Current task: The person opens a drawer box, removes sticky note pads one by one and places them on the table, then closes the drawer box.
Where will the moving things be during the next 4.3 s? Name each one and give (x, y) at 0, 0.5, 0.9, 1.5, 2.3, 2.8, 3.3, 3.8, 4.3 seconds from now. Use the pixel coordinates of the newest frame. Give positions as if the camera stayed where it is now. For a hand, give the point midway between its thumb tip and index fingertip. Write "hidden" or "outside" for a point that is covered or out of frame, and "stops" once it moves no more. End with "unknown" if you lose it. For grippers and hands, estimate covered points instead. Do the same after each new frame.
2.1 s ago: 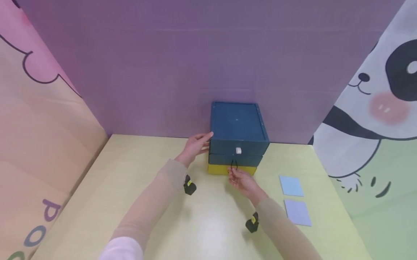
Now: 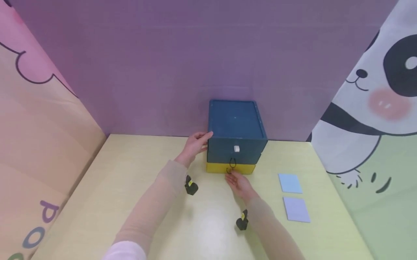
right hand: (231, 171) (229, 174) (229, 175) (229, 177) (229, 179) (229, 182) (229, 184) stops

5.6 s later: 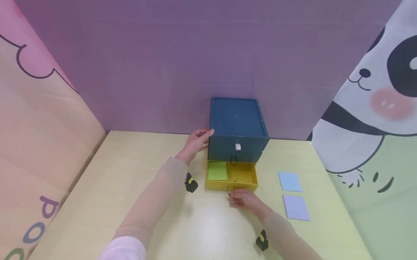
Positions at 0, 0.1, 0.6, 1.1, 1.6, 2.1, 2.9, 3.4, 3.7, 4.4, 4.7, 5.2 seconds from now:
yellow plastic drawer: (232, 176) (232, 176) (232, 177) (232, 179) (232, 180) (232, 181) (233, 182) (233, 183) stops
right hand: (230, 195) (230, 195) (230, 198) (230, 201) (230, 204) (230, 207) (232, 210) (232, 212) (232, 213) (232, 216) (232, 217) (232, 220)

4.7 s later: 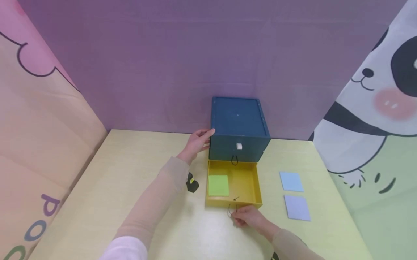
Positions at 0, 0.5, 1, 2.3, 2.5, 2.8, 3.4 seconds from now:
right hand: (233, 218) (233, 220) (233, 223) (236, 206) (234, 194) (227, 181) (219, 177)

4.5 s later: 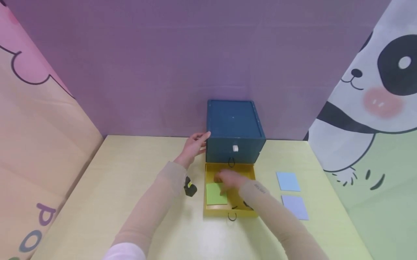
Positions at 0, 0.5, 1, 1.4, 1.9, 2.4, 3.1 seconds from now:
right hand: (217, 188) (220, 191) (220, 190) (220, 192) (220, 191) (224, 186) (225, 181)

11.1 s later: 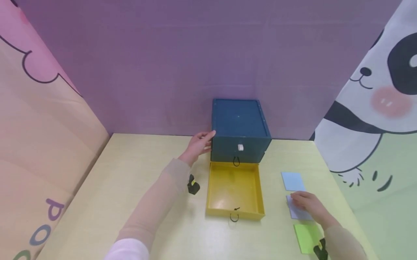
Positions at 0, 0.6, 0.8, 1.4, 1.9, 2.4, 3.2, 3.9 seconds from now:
right hand: (292, 197) (276, 192) (271, 194) (256, 212) (247, 231) (239, 230) (233, 222) (233, 226)

